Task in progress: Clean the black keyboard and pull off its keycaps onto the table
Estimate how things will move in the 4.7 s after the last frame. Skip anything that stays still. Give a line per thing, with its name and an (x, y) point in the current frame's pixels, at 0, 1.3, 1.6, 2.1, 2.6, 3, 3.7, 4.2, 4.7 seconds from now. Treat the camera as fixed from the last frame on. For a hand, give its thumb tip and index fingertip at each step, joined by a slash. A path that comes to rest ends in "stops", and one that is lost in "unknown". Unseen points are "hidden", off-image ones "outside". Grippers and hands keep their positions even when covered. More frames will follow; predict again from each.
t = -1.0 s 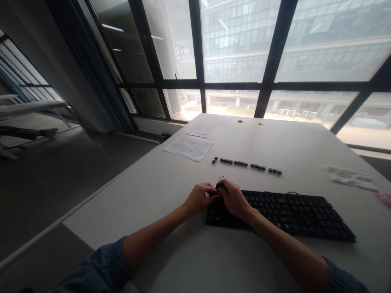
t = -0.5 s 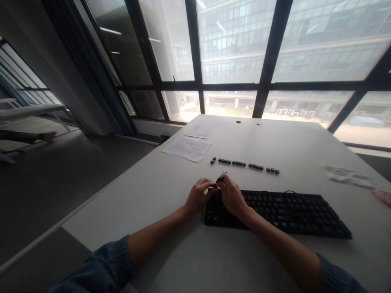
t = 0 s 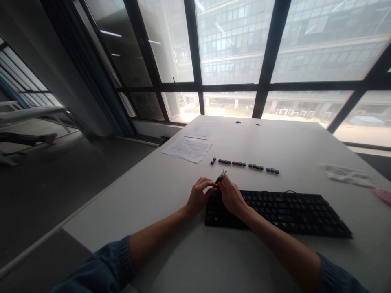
wire keycap puller with black handle: (220, 180) (224, 176) (225, 177) (227, 175) (225, 176) (228, 175) (222, 182) (221, 187) (226, 179)
black keycap: hidden (216, 185) (214, 182) (215, 163) stops
left hand: (217, 188)/(217, 187) (218, 190)/(215, 186) (216, 184)/(213, 181) (217, 167)/(216, 164) (217, 165)/(216, 161) (217, 165)/(215, 159) (216, 184)/(217, 183) (222, 197)/(220, 197) (221, 190)/(221, 185)
right hand: (220, 183)/(219, 184) (222, 180)/(221, 180) (223, 179)/(222, 179) (225, 178)/(223, 178) (224, 179)/(223, 179) (227, 177)/(225, 177) (225, 186)/(224, 189) (223, 189)/(221, 192) (226, 183)/(224, 184)

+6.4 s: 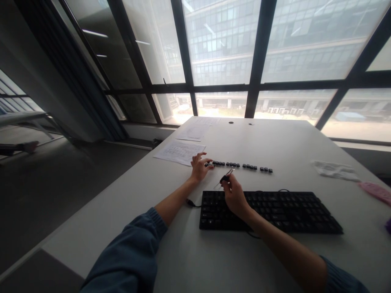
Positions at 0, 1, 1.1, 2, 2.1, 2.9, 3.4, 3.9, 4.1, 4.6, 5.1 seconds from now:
wire keycap puller with black handle: (225, 178) (221, 189) (223, 187) (227, 179) (228, 179) (238, 174) stops
black keycap: hidden hidden hidden hidden hidden (219, 195) (217, 187) (211, 181) (209, 178) (216, 166) (217, 166)
left hand: (212, 166)/(212, 161) (220, 200)/(219, 199) (221, 198)/(221, 197) (220, 193)/(224, 188) (219, 193)/(224, 189) (224, 197)/(224, 194) (222, 191)/(224, 188) (215, 181)/(213, 180) (213, 180)/(213, 175) (218, 169)/(220, 166) (218, 169)/(220, 167)
right hand: (224, 181)/(223, 181) (222, 191)/(221, 194) (224, 189)/(223, 193) (227, 182)/(226, 183) (227, 182)/(226, 183) (236, 174)/(236, 175) (236, 174)/(235, 176) stops

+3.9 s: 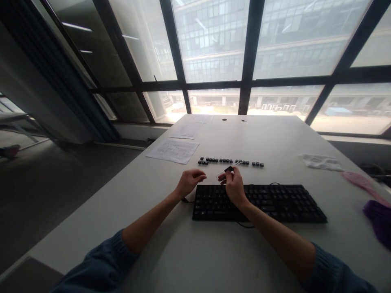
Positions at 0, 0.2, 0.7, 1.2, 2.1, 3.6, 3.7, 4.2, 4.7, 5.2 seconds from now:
wire keycap puller with black handle: (229, 169) (229, 169) (228, 169) (228, 170) (227, 170) (215, 184) (214, 186) (223, 177) (224, 174) (229, 171)
black keycap: (203, 177) (202, 175) (209, 163) stops
left hand: (207, 177)/(206, 176) (206, 176)/(206, 172) (211, 165)/(213, 162) (211, 165)/(213, 163) (211, 165)/(212, 162) (219, 193)/(217, 194) (219, 192)/(216, 194) (219, 189)/(219, 187) (218, 190)/(222, 185) (224, 185)/(224, 183)
right hand: (227, 169)/(227, 171) (227, 169)/(227, 171) (226, 169)/(226, 172) (226, 170)/(225, 172) (225, 170)/(225, 173) (218, 188)/(215, 191) (218, 187)/(216, 191) (223, 181)/(221, 183) (224, 178)/(223, 179) (228, 175)/(227, 175)

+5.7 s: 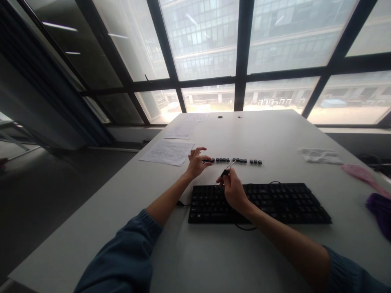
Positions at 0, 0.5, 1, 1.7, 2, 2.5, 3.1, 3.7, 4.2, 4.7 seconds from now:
wire keycap puller with black handle: (225, 173) (226, 172) (228, 171) (217, 186) (224, 178) (226, 174) (230, 171) (229, 172) (230, 172) (222, 185)
black keycap: hidden hidden hidden hidden hidden (222, 184) (212, 163) stops
left hand: (212, 164)/(211, 161) (210, 165)/(210, 161) (204, 163)/(206, 162) (220, 195)/(219, 194) (219, 190)/(220, 189) (220, 191)/(224, 184) (213, 165)/(213, 163) (212, 165)/(214, 162) (210, 166)/(212, 166) (224, 194)/(224, 192)
right hand: (224, 175)/(223, 177) (224, 176)/(223, 178) (227, 175)/(226, 176) (221, 187)/(219, 191) (225, 182)/(223, 183) (226, 178)/(224, 178) (229, 174)/(228, 176) (227, 175)/(227, 177) (229, 175)/(228, 176) (226, 186)/(225, 190)

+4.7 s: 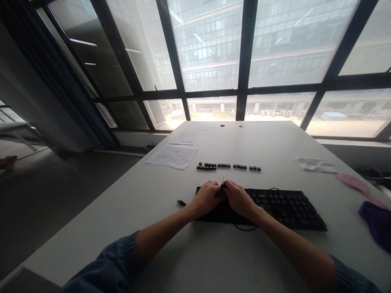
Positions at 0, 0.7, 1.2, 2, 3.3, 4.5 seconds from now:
wire keycap puller with black handle: (222, 187) (231, 177) (235, 175) (236, 175) (234, 179) (238, 175)
black keycap: hidden (225, 187) (218, 170) stops
left hand: (224, 197)/(224, 195) (225, 191)/(227, 186) (219, 173)/(219, 171) (218, 168)/(220, 165) (229, 191)/(231, 189) (220, 172)/(220, 171)
right hand: (226, 189)/(225, 192) (231, 181)/(230, 181) (233, 178)/(233, 180) (235, 177)/(234, 178) (235, 183)/(233, 184) (238, 179)/(237, 180)

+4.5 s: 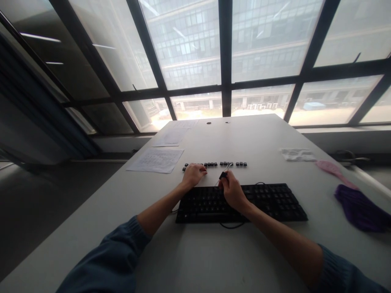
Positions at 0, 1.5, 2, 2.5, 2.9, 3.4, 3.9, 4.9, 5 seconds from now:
wire keycap puller with black handle: (224, 175) (228, 176) (230, 176) (227, 177) (220, 184) (224, 184) (228, 176) stops
black keycap: hidden hidden hidden hidden hidden hidden (222, 186) (212, 167) (212, 168)
left hand: (207, 173)/(207, 172) (207, 176)/(209, 174) (206, 169)/(209, 167) (210, 172)/(213, 172) (222, 197)/(221, 196) (222, 192)/(221, 192) (221, 191)/(223, 185) (213, 168)/(213, 166) (212, 168)/(213, 166)
right hand: (223, 179)/(222, 180) (229, 178)/(228, 179) (229, 178)/(227, 179) (228, 180)/(227, 182) (222, 188)/(222, 192) (225, 186)/(223, 190) (228, 180)/(226, 179) stops

